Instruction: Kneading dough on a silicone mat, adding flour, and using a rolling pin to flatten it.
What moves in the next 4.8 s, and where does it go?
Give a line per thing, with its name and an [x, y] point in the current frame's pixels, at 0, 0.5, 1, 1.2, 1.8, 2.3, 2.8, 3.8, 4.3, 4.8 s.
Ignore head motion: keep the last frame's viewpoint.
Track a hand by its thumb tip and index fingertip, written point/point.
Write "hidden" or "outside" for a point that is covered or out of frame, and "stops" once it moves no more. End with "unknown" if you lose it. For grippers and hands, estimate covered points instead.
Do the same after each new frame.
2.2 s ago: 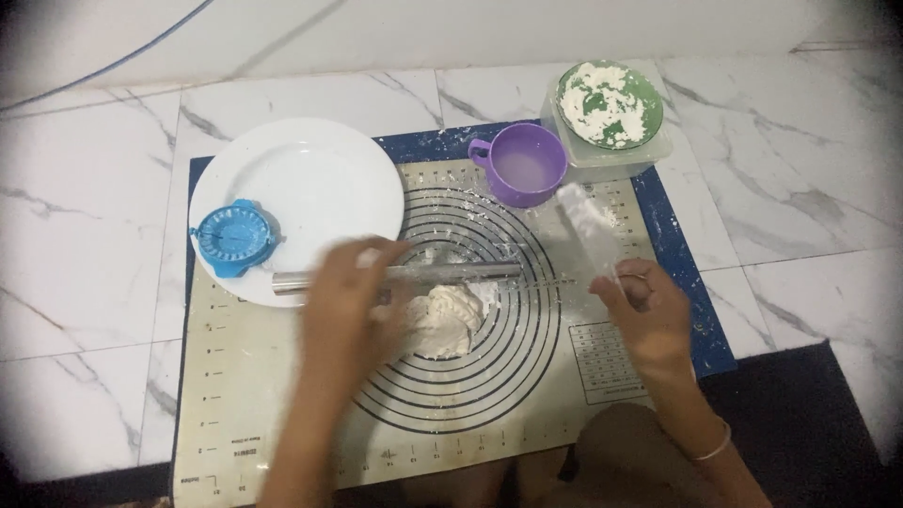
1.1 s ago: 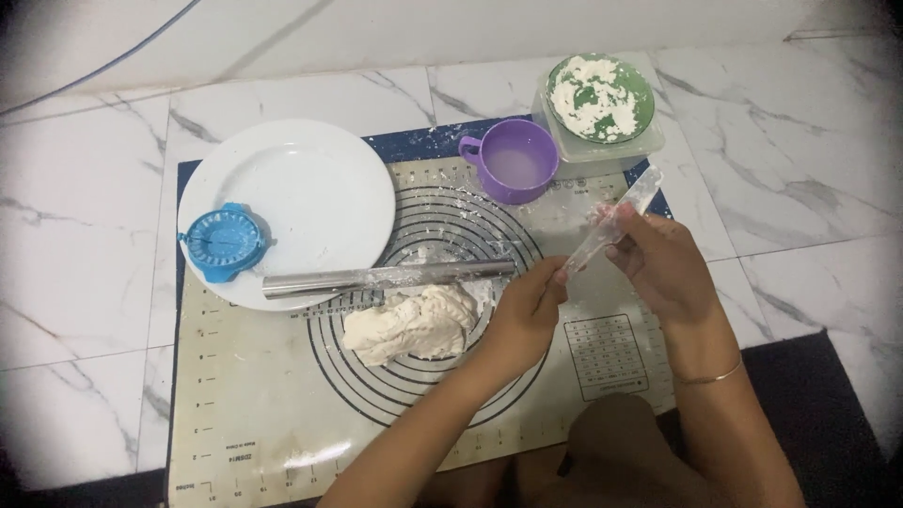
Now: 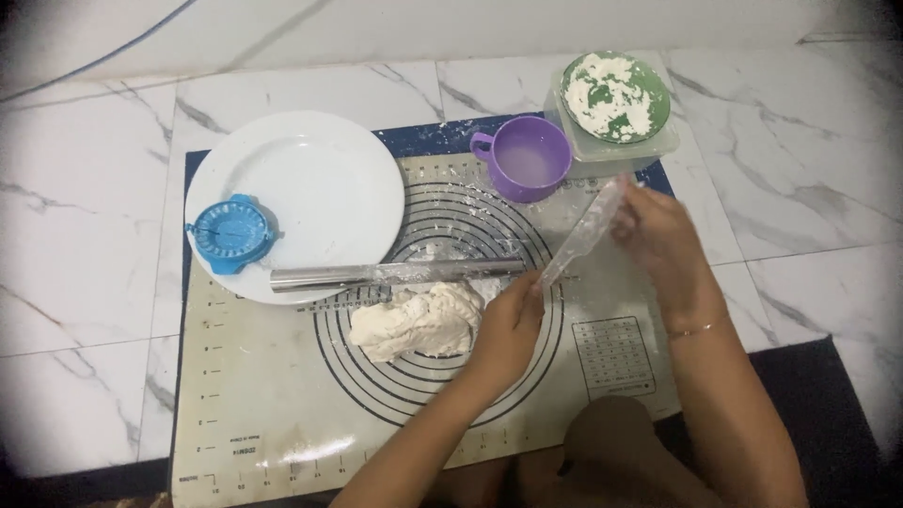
clear plastic spatula knife: [578, 240] [559, 238] [560, 239] [560, 239] [560, 243] [547, 243] [318, 215] [329, 217] [331, 223] [405, 229]
left hand: [530, 287]/[548, 275] [511, 289]/[538, 285] [511, 292]/[537, 285] [510, 293]/[536, 284] [509, 293]/[536, 284] [493, 304]/[526, 291] [300, 318]/[335, 283] [304, 321]/[341, 288] [307, 324]/[341, 287] [369, 312]/[395, 284]
right hand: [630, 176]/[624, 202] [615, 208]/[627, 203] [626, 194]/[625, 194] [627, 197]/[622, 193] [628, 199]/[636, 202] [622, 251]/[603, 221] [479, 327]/[426, 288] [488, 347]/[453, 314] [491, 347]/[471, 326] [457, 336]/[460, 313]

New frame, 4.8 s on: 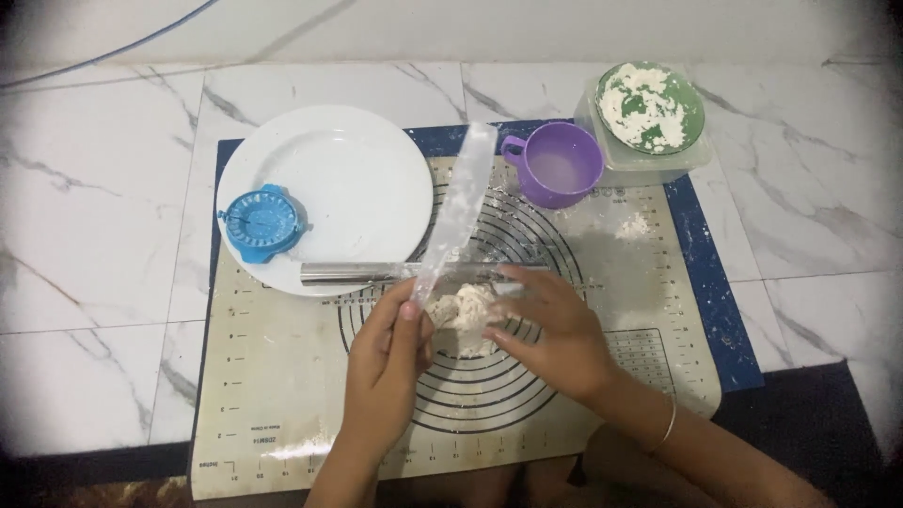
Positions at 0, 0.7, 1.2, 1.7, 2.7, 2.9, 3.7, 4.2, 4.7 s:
clear plastic spatula knife: [451, 229] [468, 215] [468, 214] [477, 218] [542, 224] [549, 231] [556, 255] [562, 256] [580, 272]
left hand: [413, 309]/[437, 283] [427, 302]/[450, 283] [426, 303]/[448, 282] [432, 304]/[455, 284] [488, 301]/[507, 277] [492, 301]/[512, 277] [503, 318]/[527, 297] [506, 322]/[528, 300] [536, 344]/[547, 320]
right hand: [490, 337]/[495, 315] [609, 119]/[613, 99] [633, 111]/[632, 102] [617, 127]/[611, 108] [610, 154]/[603, 153] [567, 195]/[560, 197] [566, 246]/[581, 196] [569, 255]/[562, 257] [558, 274]/[545, 303]

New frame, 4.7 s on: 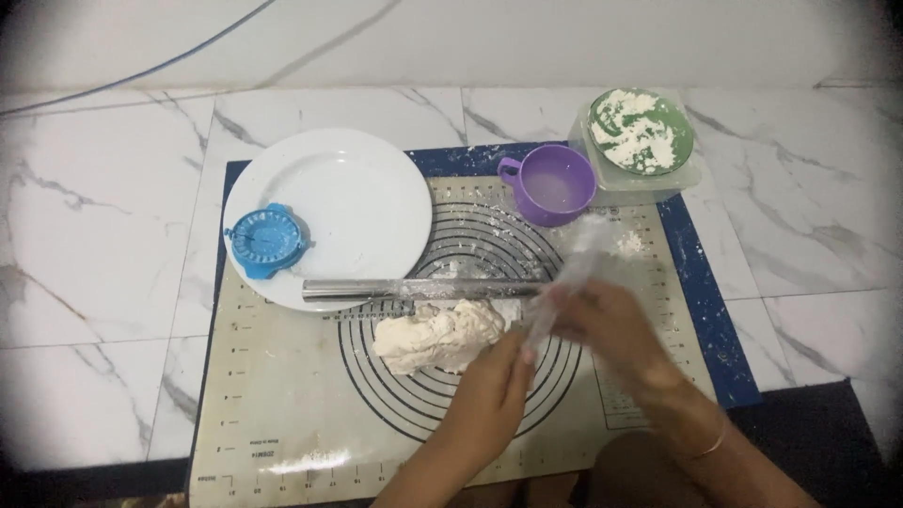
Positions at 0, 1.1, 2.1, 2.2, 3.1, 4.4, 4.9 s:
clear plastic spatula knife: [563, 289] [607, 346] [607, 346] [607, 346] [607, 346] [617, 372] [573, 399]
steel rolling pin: [426, 289] [426, 289] [426, 289] [426, 289] [427, 307] [582, 318] [570, 313]
lump of white dough: [439, 336] [446, 330] [439, 337] [439, 337] [459, 346] stops
left hand: [528, 358]/[539, 334] [493, 350]/[466, 304] [450, 376]/[415, 306] [446, 372]/[422, 309] [371, 344]/[378, 293] [534, 393]/[539, 361] [529, 404]/[540, 367]
right hand: [550, 289]/[537, 318] [529, 350]/[577, 291] [447, 387]/[478, 299] [446, 385]/[474, 296] [591, 341]/[607, 308] [615, 390]/[601, 362] [573, 411]/[563, 401]

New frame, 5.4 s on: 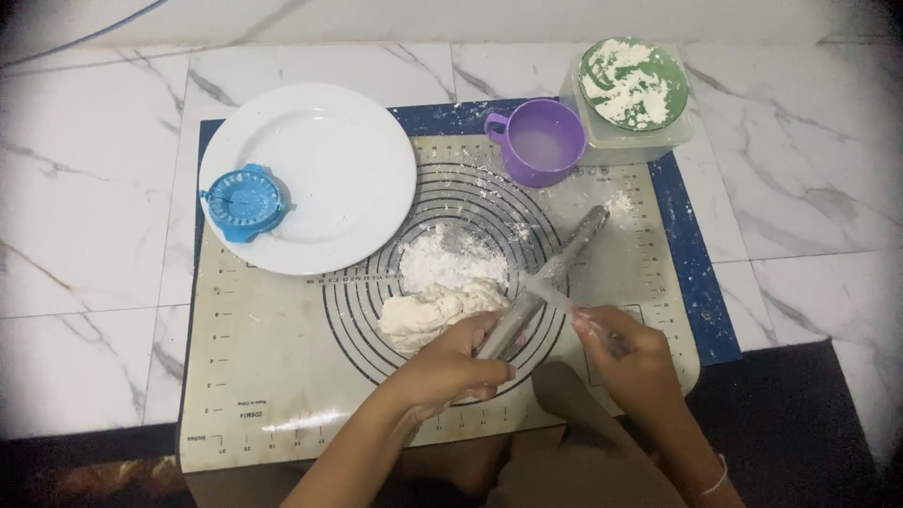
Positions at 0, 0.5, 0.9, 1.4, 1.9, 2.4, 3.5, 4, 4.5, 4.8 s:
clear plastic spatula knife: [570, 308] [565, 309] [550, 326] [562, 288] [543, 306] [561, 275] [569, 267] [551, 276] [555, 285] [563, 257]
steel rolling pin: [543, 282] [541, 280] [542, 278] [542, 278] [543, 264] stops
left hand: [505, 374]/[526, 326] [501, 371]/[526, 323] [513, 364]/[520, 338] [516, 348]/[522, 322] [515, 338]/[523, 321] [519, 332]/[516, 306] [517, 343]/[526, 320] [516, 350]/[525, 319] [514, 353]/[525, 323] [515, 352]/[523, 327]
right hand: [580, 331]/[576, 316] [569, 323]/[559, 318] [556, 344]/[554, 354] [550, 294]/[557, 274] [537, 308]/[546, 308] [559, 274]/[566, 277] [568, 281]/[573, 278] [548, 287]/[558, 292] [552, 293]/[564, 310] [559, 262]/[565, 272]

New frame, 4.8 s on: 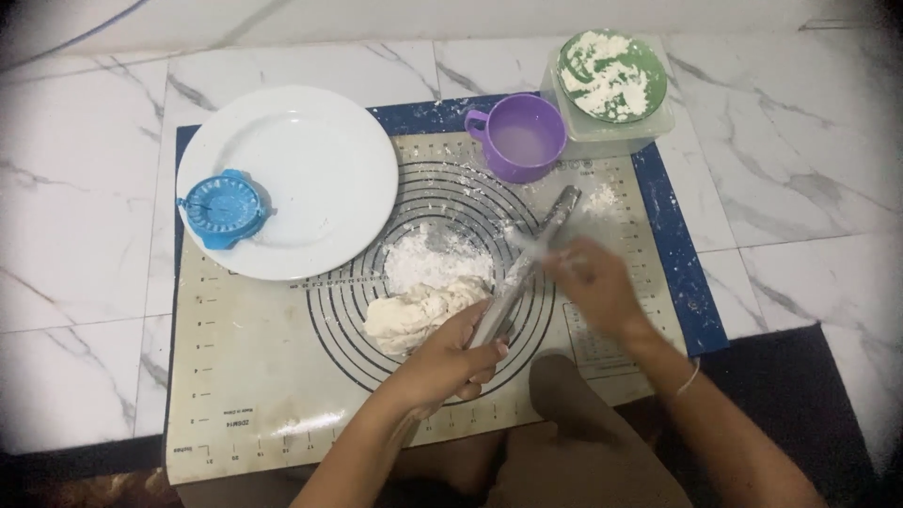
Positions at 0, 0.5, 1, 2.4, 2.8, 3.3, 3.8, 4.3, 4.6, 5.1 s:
clear plastic spatula knife: [546, 255] [563, 257] [542, 272] [532, 287] [534, 291] [547, 263] [534, 286] [545, 268] [527, 308] [535, 274]
left hand: [503, 351]/[511, 326] [502, 375]/[514, 311] [508, 385]/[509, 330] [513, 386]/[512, 308] [514, 387]/[518, 317] [515, 390]/[518, 319] [512, 388]/[513, 309] [512, 390]/[514, 311] [511, 388]/[520, 323] [515, 386]/[510, 310]
right hand: [547, 261]/[553, 270] [566, 274]/[570, 269] [545, 284]/[549, 282] [539, 300]/[540, 295] [541, 306]/[546, 308] [554, 276]/[556, 276] [539, 297]/[539, 294] [552, 284]/[553, 278] [534, 320]/[563, 337] [539, 286]/[544, 286]

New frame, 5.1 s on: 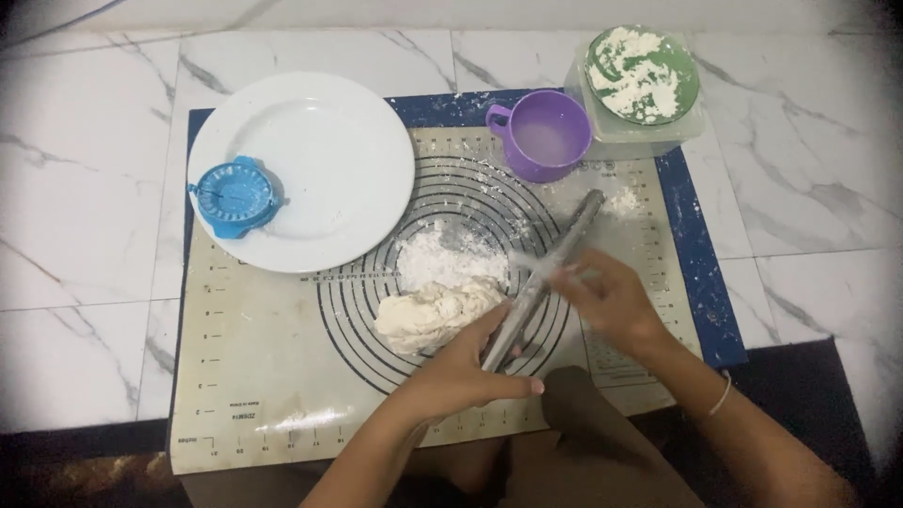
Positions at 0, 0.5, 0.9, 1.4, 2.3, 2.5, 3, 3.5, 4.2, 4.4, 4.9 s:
clear plastic spatula knife: [550, 272] [542, 272] [553, 262] [559, 275] [563, 255] [543, 299] [548, 303] [540, 295] [535, 302] [557, 263] [560, 260]
left hand: [531, 389]/[524, 309] [531, 386]/[517, 307] [530, 380]/[522, 301] [530, 387]/[521, 307] [529, 382]/[521, 304] [528, 381]/[528, 306] [534, 384]/[528, 308] [548, 381]/[508, 309] stops
right hand: [555, 284]/[559, 285] [554, 288]/[558, 285] [559, 276]/[561, 268] [563, 287]/[566, 284] [569, 265]/[573, 267] [548, 309]/[555, 312] [551, 314]/[554, 313] [537, 302]/[548, 288] [538, 299]/[543, 295] [561, 266]/[568, 268] [565, 261]/[572, 267]

